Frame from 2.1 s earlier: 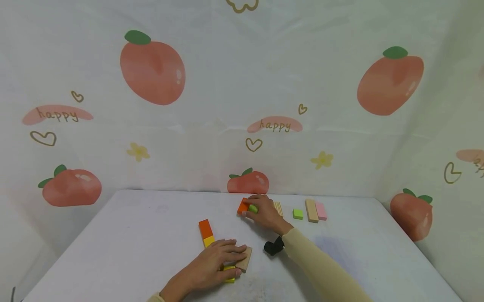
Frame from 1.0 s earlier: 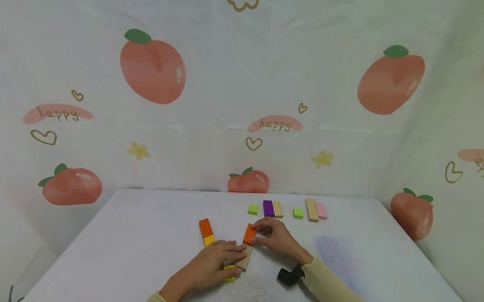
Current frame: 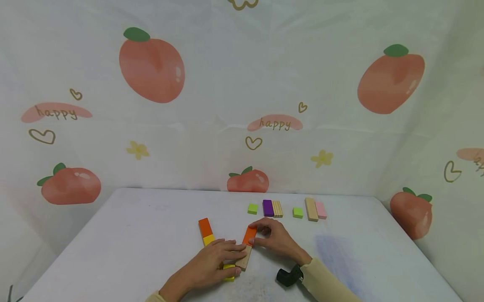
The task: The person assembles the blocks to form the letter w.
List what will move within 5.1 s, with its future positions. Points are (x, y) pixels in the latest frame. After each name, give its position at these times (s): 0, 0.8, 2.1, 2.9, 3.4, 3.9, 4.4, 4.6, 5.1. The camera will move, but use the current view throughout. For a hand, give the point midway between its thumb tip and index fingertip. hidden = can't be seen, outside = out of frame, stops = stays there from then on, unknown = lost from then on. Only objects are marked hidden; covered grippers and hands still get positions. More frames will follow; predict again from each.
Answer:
green square block: (253, 208) (253, 208) (253, 208) (253, 209) (260, 217) (262, 223) stops
right hand: (247, 236) (254, 227) (252, 210) (252, 211) (259, 220) (260, 226) stops

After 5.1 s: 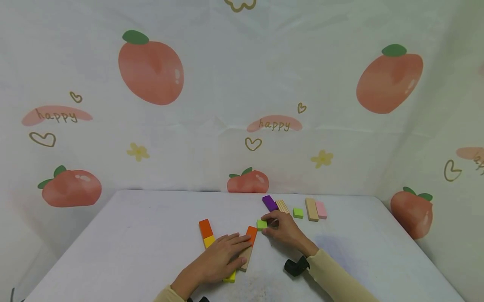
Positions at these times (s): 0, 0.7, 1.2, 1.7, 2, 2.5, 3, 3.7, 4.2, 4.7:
purple rectangular block: (270, 203) (269, 201) (269, 201) (269, 198) (273, 206) (278, 229) (276, 235) stops
right hand: (261, 228) (266, 205) (266, 206) (267, 203) (271, 210) (276, 234) (274, 240) stops

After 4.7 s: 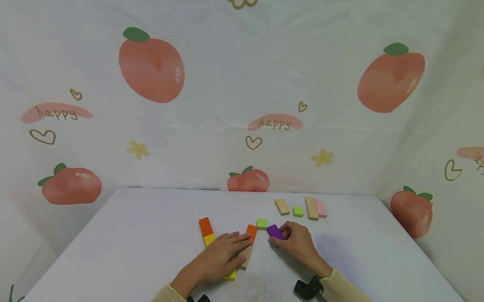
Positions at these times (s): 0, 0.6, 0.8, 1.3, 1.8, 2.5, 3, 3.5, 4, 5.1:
striped wooden block: (282, 206) (282, 206) (282, 206) (282, 206) (282, 206) (281, 204) (283, 209) (288, 233) (288, 250) (288, 253)
right hand: (273, 239) (273, 239) (273, 239) (275, 235) (282, 211) (280, 209) (282, 213) (287, 237) (286, 255) (286, 259)

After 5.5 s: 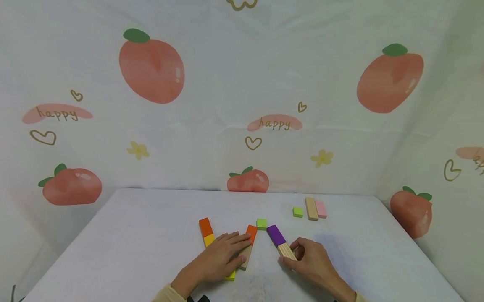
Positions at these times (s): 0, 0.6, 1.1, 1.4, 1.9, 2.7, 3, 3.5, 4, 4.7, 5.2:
green square block: (298, 212) (298, 212) (298, 211) (298, 212) (301, 225) (307, 263) (306, 269) stops
right hand: (284, 258) (295, 230) (296, 214) (296, 215) (299, 228) (303, 265) (303, 272) (302, 273) (302, 274) (303, 271) (305, 262)

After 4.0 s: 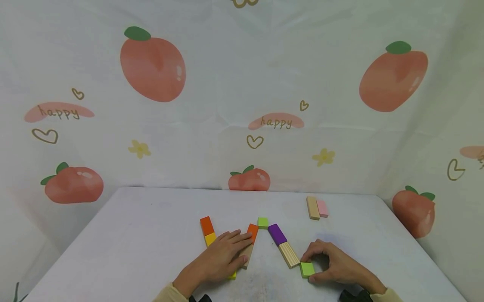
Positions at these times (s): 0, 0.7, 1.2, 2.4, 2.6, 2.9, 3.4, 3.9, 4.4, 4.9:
right hand: (304, 273) (305, 271) (306, 261) (306, 248) (306, 248) (306, 248) (306, 249) (306, 249) (314, 229) (313, 215)

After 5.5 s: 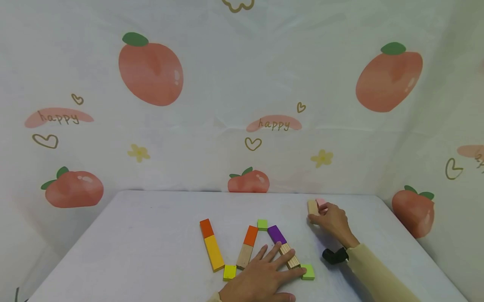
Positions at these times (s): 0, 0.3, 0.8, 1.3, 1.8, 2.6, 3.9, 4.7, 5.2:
long plain wooden block: (313, 210) (313, 212) (312, 213) (314, 219) (315, 227) (317, 230) (318, 245) (321, 253) (320, 253)
right hand: (314, 217) (315, 217) (312, 210) (314, 216) (315, 220) (313, 227) (316, 237) (319, 247) (318, 247)

